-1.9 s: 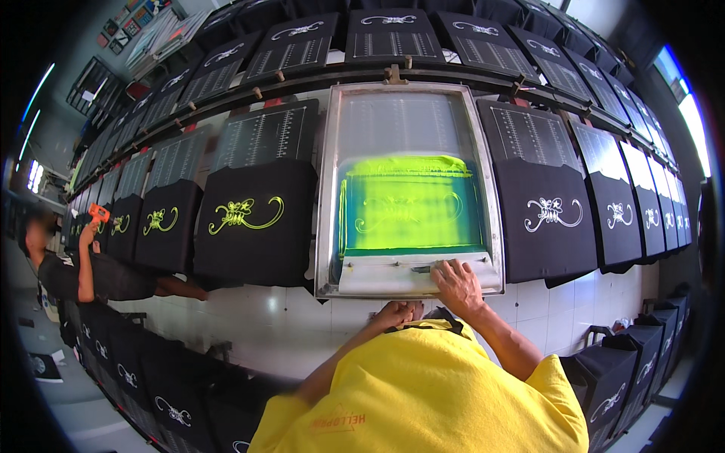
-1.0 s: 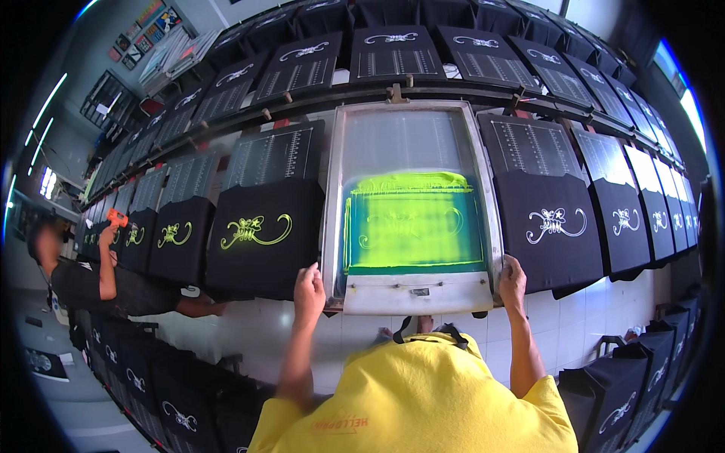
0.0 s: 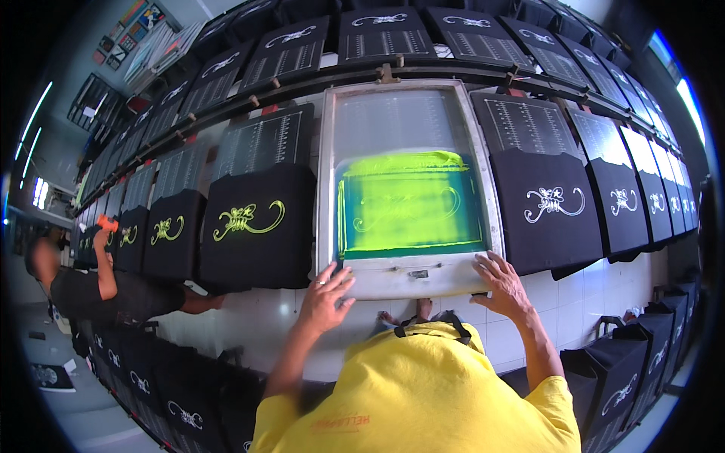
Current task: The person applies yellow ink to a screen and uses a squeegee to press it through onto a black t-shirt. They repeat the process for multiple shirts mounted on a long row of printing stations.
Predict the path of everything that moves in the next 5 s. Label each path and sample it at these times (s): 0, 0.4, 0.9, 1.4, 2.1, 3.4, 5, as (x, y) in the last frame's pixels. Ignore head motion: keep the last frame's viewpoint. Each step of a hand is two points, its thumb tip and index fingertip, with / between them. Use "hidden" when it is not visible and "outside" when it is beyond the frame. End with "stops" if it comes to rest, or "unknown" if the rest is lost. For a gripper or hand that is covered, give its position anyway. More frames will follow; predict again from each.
wide metal squeegee: (412, 276) (416, 263) (415, 265) (413, 218) (415, 252) (413, 215) (407, 280)
left hand: (348, 296)/(348, 275) (351, 275)/(358, 258) (346, 273)/(356, 258) (349, 224)/(356, 213) (342, 261)/(353, 245) (339, 222)/(349, 211) (315, 248)/(310, 260)
right hand: (481, 289)/(480, 260) (486, 269)/(478, 251) (484, 272)/(483, 260) (479, 227)/(475, 215) (483, 261)/(478, 246) (480, 223)/(476, 212) (499, 242)/(497, 234)

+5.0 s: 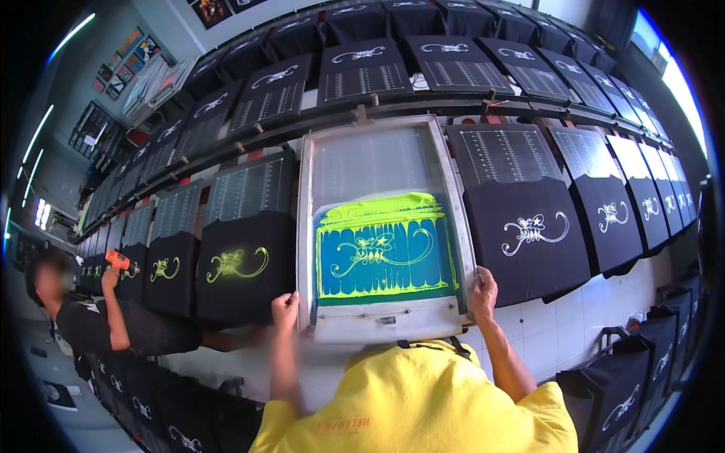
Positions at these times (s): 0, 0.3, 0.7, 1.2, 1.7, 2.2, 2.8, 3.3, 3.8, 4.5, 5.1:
aluminium screen printing frame: (378, 220) (379, 220) (429, 206) (523, 209) (526, 206) (525, 203) (528, 202) (543, 206) (523, 204) stops
wide metal squeegee: (386, 320) (385, 321) (435, 322) (537, 305) (539, 294) (535, 294) (535, 293) (552, 288) (550, 276) (538, 199) (537, 200)
left hand: (297, 293)/(294, 304) (291, 293)/(294, 300) (324, 295)/(327, 302) (451, 290)/(445, 294) (462, 277)/(455, 283) (456, 279)/(449, 281) (457, 276)/(450, 281) (525, 306)/(522, 312) (536, 298)/(544, 310) (543, 302)/(544, 316) (545, 305)/(542, 323)
right hand: (478, 277)/(476, 269) (477, 276)/(476, 268) (525, 272)/(523, 262) (592, 260)/(588, 253) (589, 252)/(586, 245) (587, 251)/(584, 244) (585, 249)/(583, 244) (577, 289)/(576, 268) (569, 281)/(566, 267) (553, 205)/(551, 194) (552, 203)/(547, 195)

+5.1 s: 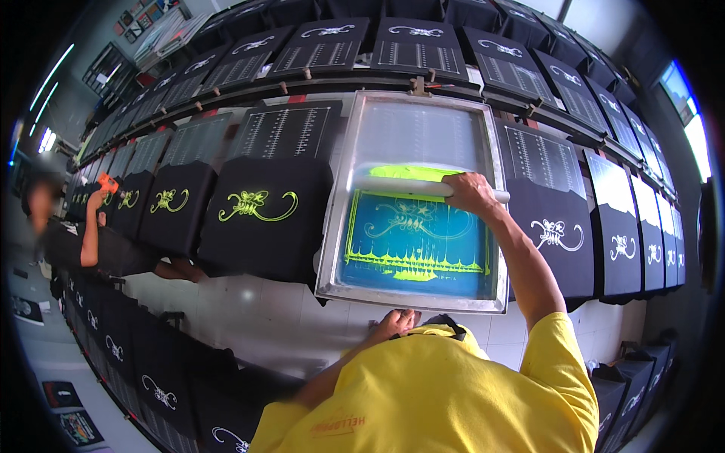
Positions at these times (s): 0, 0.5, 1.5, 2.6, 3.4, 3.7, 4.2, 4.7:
wide metal squeegee: (431, 189) (422, 286) (418, 290) (420, 290) (420, 280) (420, 266) (425, 197) (417, 288)
left hand: (412, 308)/(407, 327) (413, 311)/(410, 324) (319, 257)/(315, 250) (354, 313)/(366, 286) (349, 276)/(361, 262) (352, 262)/(362, 251) (360, 191)/(369, 186) (346, 283)/(356, 272)
right hand: (452, 197)/(448, 187) (440, 302)/(437, 283) (505, 273)/(506, 265) (478, 316)/(476, 287) (482, 297)/(483, 284) (481, 285)/(481, 270) (485, 209)/(483, 202) (479, 307)/(479, 288)

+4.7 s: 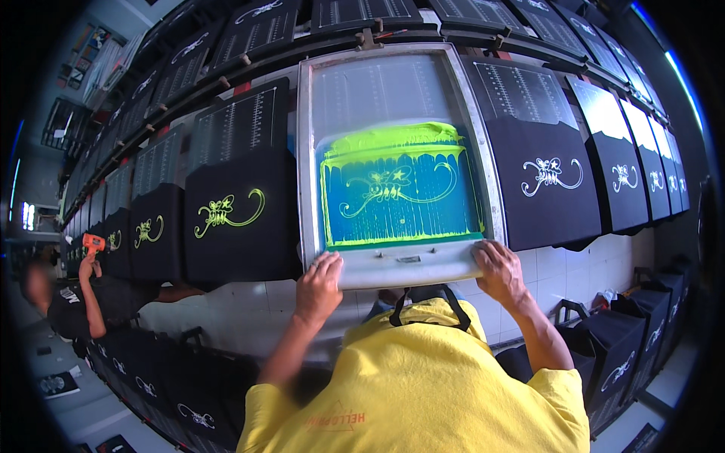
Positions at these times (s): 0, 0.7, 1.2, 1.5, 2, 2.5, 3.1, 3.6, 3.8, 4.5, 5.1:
wide metal squeegee: (408, 264) (398, 174) (400, 172) (410, 250) (410, 268) (409, 267) (398, 269) (406, 265) (406, 264) (411, 264) (412, 264)
left hand: (332, 273)/(339, 259) (326, 188)/(334, 178) (320, 188)/(330, 176) (332, 262)/(341, 247) (344, 286)/(347, 262) (350, 284)/(333, 256) (298, 247)/(296, 255) (303, 239)/(300, 254) (303, 238)/(300, 254) (306, 238)/(308, 250) (308, 238)/(309, 245)
right hand: (482, 269)/(477, 250) (468, 184)/(465, 169) (475, 174)/(472, 164) (480, 255)/(477, 240) (462, 288)/(470, 254) (501, 251)/(503, 234) (495, 230)/(493, 223) (498, 216)/(496, 212) (500, 215)/(497, 210) (508, 216)/(506, 211) (509, 221)/(507, 217)

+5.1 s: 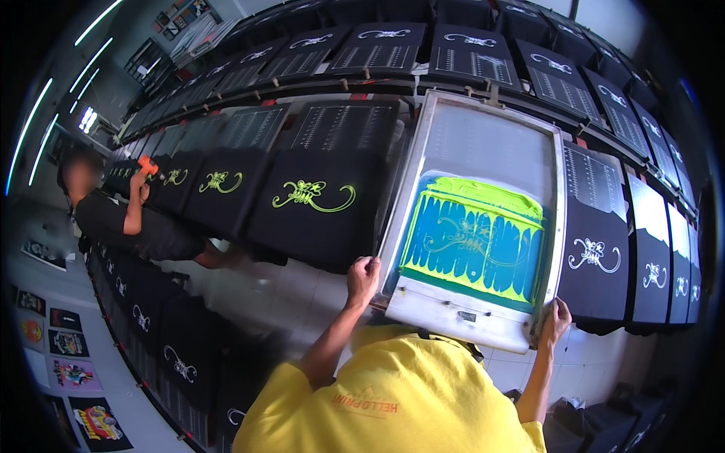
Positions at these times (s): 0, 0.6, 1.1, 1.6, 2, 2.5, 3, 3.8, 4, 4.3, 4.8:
wide metal squeegee: (462, 315) (460, 314) (460, 310) (459, 310) (459, 311) (456, 311) (461, 313) (479, 275) (490, 230) (490, 202) (485, 247)
left hand: (377, 259)/(374, 265) (372, 263)/(367, 271) (372, 257)/(367, 268) (371, 256)/(366, 265) (370, 256)/(363, 266) (371, 256)/(363, 265) (371, 273)/(370, 277) (459, 327)/(462, 334) (459, 327)/(456, 340) stops
right hand: (554, 302)/(553, 297) (553, 296)/(551, 290) (553, 292)/(552, 287) (552, 294)/(550, 289) (551, 294)/(550, 288) (548, 293)/(547, 289) (512, 317)/(519, 297) (499, 290)/(504, 278) (512, 245)/(514, 234) (510, 215)/(512, 205) (504, 258)/(505, 249)

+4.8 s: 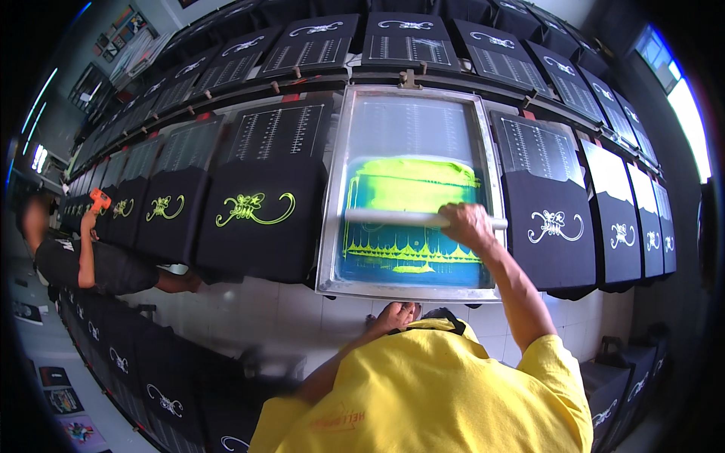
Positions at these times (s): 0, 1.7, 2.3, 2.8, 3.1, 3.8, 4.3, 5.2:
wide metal squeegee: (424, 219) (414, 284) (415, 283) (417, 276) (417, 253) (416, 243) (419, 198) (417, 234)
left hand: (413, 302)/(411, 315) (316, 259)/(314, 257) (321, 269)/(316, 262) (348, 291)/(359, 267) (349, 259)/(357, 245) (350, 238)/(360, 227) (353, 193)/(362, 186) (349, 231)/(361, 220)
right hand: (445, 226)/(444, 217) (502, 260)/(500, 252) (494, 272)/(498, 257) (482, 296)/(477, 273) (485, 264)/(484, 253) (477, 258)/(477, 241) (481, 209)/(480, 199) (480, 244)/(478, 229)

